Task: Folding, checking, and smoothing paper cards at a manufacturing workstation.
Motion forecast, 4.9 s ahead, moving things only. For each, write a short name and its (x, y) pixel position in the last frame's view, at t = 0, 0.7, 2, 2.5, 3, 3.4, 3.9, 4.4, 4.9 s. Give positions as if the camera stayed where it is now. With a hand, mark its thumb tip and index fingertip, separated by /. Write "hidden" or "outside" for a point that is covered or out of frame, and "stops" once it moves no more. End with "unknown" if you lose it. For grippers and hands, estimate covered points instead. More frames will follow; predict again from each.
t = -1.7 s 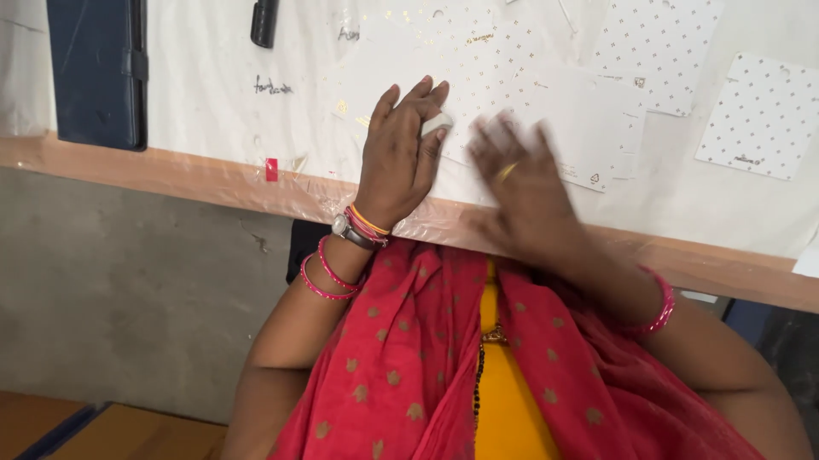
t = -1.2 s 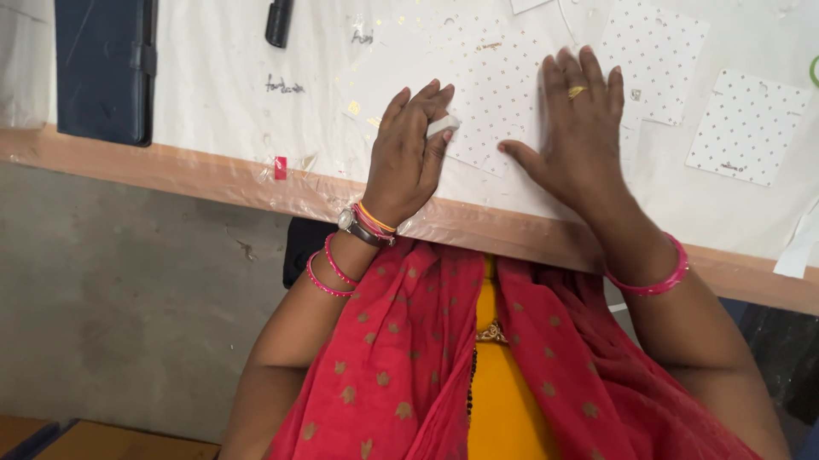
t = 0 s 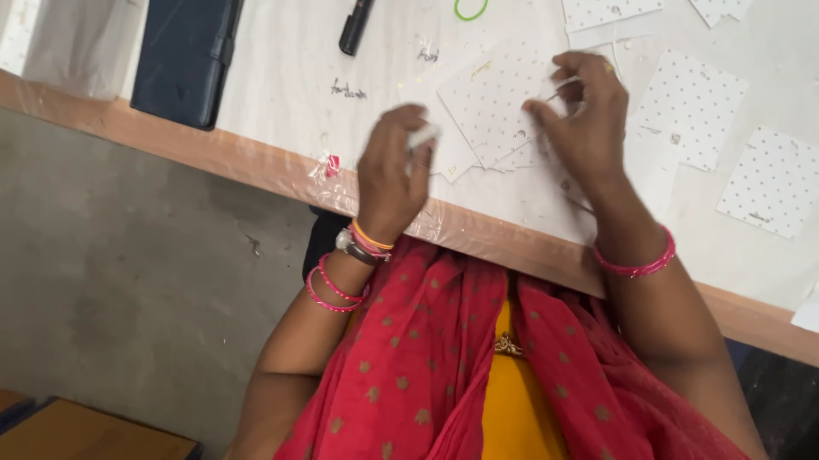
small white eraser: (422, 135) (498, 117) hidden hidden (479, 95) (505, 125) (480, 92) (453, 57) (427, 76)
white card with gold dots: (496, 102) (513, 111) (513, 111) (513, 111) (513, 111) (513, 111) (513, 111) (513, 111) (495, 108)
left hand: (428, 142)/(421, 124) (494, 128)/(501, 116) (495, 140)/(500, 130) (492, 142)/(496, 133) (484, 102)/(488, 85) (495, 143)/(504, 128) (498, 135)/(504, 121) (470, 71)/(470, 64) (431, 72)/(430, 62)
right hand: (528, 108)/(555, 69) (478, 209)/(492, 152) (473, 214)/(492, 152) (472, 214)/(492, 153) (472, 214)/(491, 152) (474, 215)/(493, 155) (474, 216)/(492, 156) (481, 205)/(494, 164) (497, 168)/(550, 113)

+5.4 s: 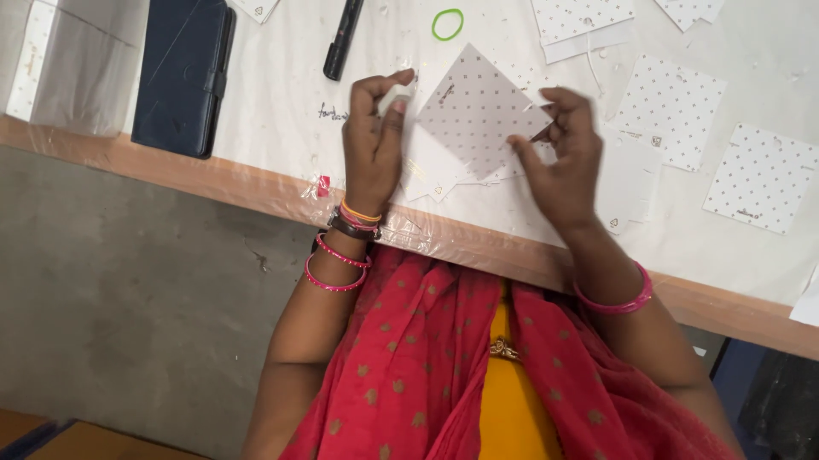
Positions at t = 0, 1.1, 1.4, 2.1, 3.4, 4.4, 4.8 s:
small white eraser: (395, 98) (383, 115) (378, 116) (379, 108) (382, 109) (428, 158) (433, 174)
white card with gold dots: (481, 110) (495, 120) (470, 122) stops
white card with gold dots: (607, 175) (607, 175) (607, 175) (606, 166) (629, 162) (535, 128) (525, 182)
left hand: (400, 99)/(398, 85) (385, 117)/(383, 109) (380, 117)/(375, 106) (381, 107)/(376, 97) (385, 107)/(380, 99) (449, 162)/(447, 140) (456, 168)/(462, 157)
right hand: (508, 139)/(543, 90) (551, 107)/(567, 68) (589, 165)/(627, 84) (587, 220)/(634, 118) (618, 214)/(671, 133) (570, 168)/(572, 149) (553, 179)/(556, 171)

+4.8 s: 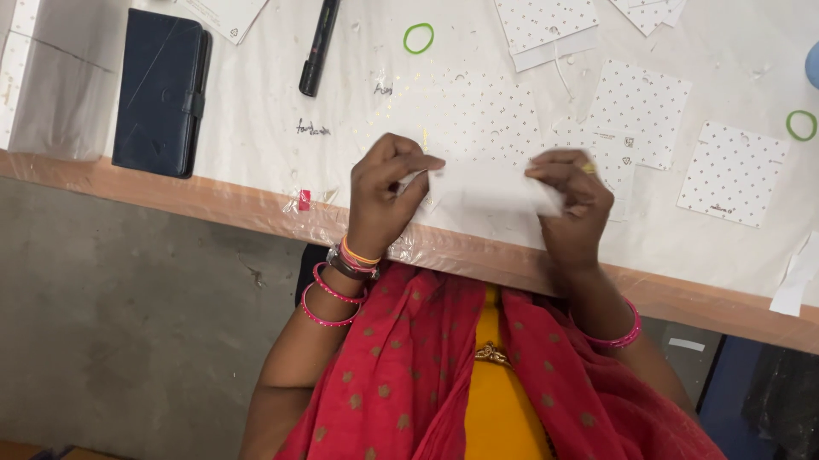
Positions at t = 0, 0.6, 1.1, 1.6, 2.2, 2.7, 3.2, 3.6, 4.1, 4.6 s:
small white eraser: (407, 181) (389, 185) hidden hidden (392, 125) (388, 130) hidden hidden hidden hidden
white card with gold dots: (496, 187) (484, 166) (505, 152) (442, 141) (436, 134) (444, 148) stops
left hand: (430, 175)/(434, 164) (416, 155)/(410, 159) (429, 164)/(422, 140) (410, 126)/(397, 102) (415, 123)/(398, 104) (396, 139)/(390, 115) (432, 153)/(438, 137) (438, 161)/(445, 147) (441, 175)/(449, 160) (385, 143)/(381, 127)
right hand: (526, 183)/(529, 175) (531, 175)/(556, 141) (551, 165)/(561, 152) (525, 182)/(514, 178) (444, 178)/(436, 133) (444, 179)/(448, 134) (444, 188)/(450, 128) (447, 190)/(451, 129) (451, 198)/(451, 128) (461, 196)/(457, 133)

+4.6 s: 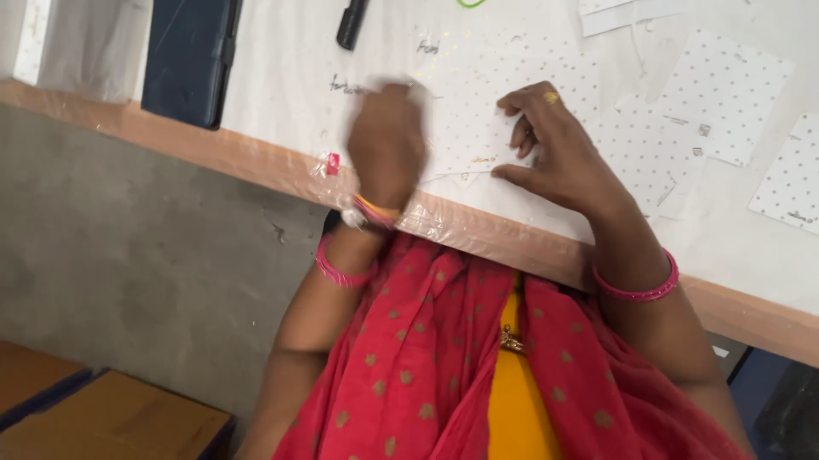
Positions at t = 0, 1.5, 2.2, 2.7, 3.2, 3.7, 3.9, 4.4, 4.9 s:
small white eraser: hidden (380, 126) (405, 184) (410, 185) (415, 180) (415, 182) (416, 181) (416, 181) (372, 156)
white card with gold dots: (471, 121) (510, 92) hidden hidden hidden hidden hidden hidden hidden
white card with gold dots: (627, 158) (627, 158) (627, 158) (627, 158) (627, 158) (614, 163) (612, 163) (610, 168) (615, 176)
left hand: (419, 111)/(416, 92) (379, 123)/(386, 113) (407, 186)/(399, 176) (412, 188)/(405, 177) (419, 183)/(409, 171) (420, 184)/(410, 175) (420, 184)/(409, 175) (419, 183)/(409, 174) (376, 158)/(379, 140)
right hand: (495, 175)/(499, 105) (576, 84)/(585, 85) outside (781, 25)/(780, 14) (581, 219)/(673, 121) (587, 208)/(663, 117) (612, 179)/(655, 144) (588, 194)/(670, 118) (663, 150)/(653, 149)

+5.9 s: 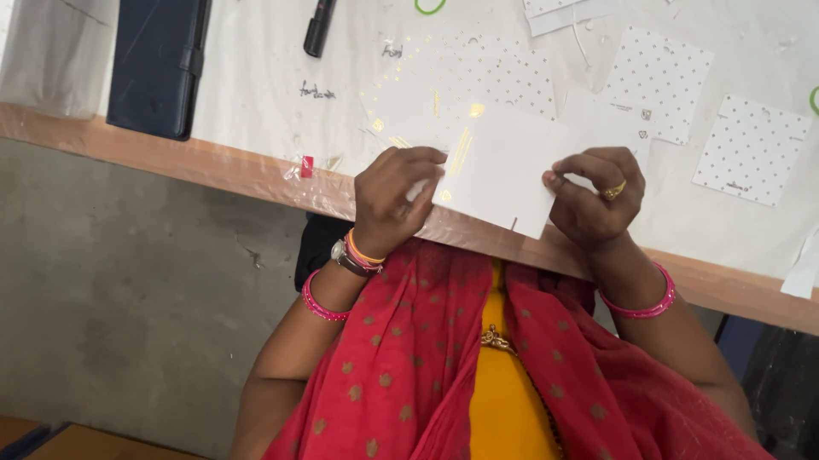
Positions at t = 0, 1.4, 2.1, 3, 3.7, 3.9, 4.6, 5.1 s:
small white eraser: (417, 190) hidden (479, 103) hidden hidden hidden (402, 102) hidden
white card with gold dots: (500, 171) (432, 122) (448, 111) stops
left hand: (433, 172)/(432, 166) (385, 161)/(390, 145) (479, 107)/(486, 95) (484, 101)/(491, 91) (484, 110)/(490, 104) (481, 111)/(489, 102) (410, 111)/(408, 97) (402, 140)/(364, 68)
right hand: (546, 165)/(555, 183) (473, 188)/(480, 137) (460, 205)/(471, 145) (460, 213)/(475, 145) (460, 219)/(474, 153) (459, 220)/(473, 152) (458, 180)/(485, 102) (430, 183)/(430, 106)

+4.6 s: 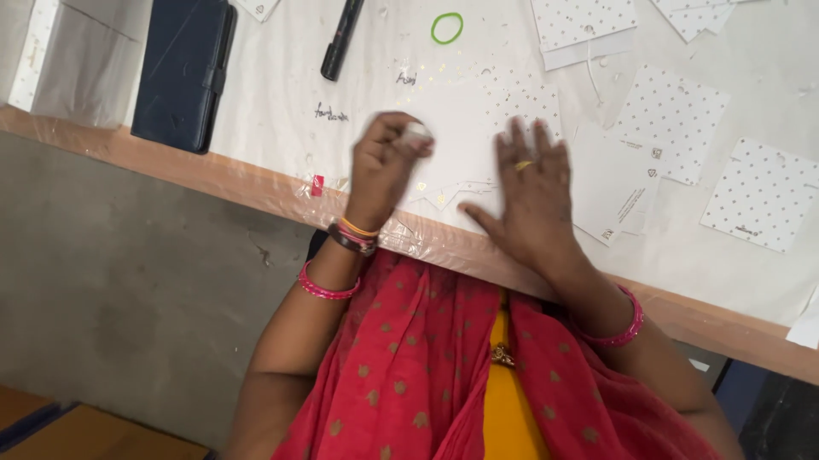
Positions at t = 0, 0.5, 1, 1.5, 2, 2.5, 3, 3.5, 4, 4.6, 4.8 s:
small white eraser: (416, 133) hidden hidden hidden hidden (383, 156) stops
white card with gold dots: (454, 138) (454, 138) (462, 125) (458, 94) (500, 142) (497, 196) (497, 205) (508, 203) (496, 201) (472, 153) (479, 151)
left hand: (423, 142)/(423, 128) (413, 166)/(383, 95) (433, 174)/(400, 98) (397, 106)/(391, 108) (421, 163)/(416, 145) (440, 225)/(447, 208) (444, 242)/(452, 230) (454, 225)/(456, 228) (448, 217)/(454, 219) (436, 208)/(438, 191) (434, 208)/(437, 192)
right hand: (463, 211)/(497, 140) (436, 211)/(443, 137) (485, 185)/(522, 134) (500, 170)/(529, 130) (541, 173)/(550, 144) (545, 180)/(537, 170) (535, 172)/(524, 187) (558, 164)/(533, 177) (576, 168)/(539, 171) (523, 203)/(528, 174) (526, 202)/(531, 177)

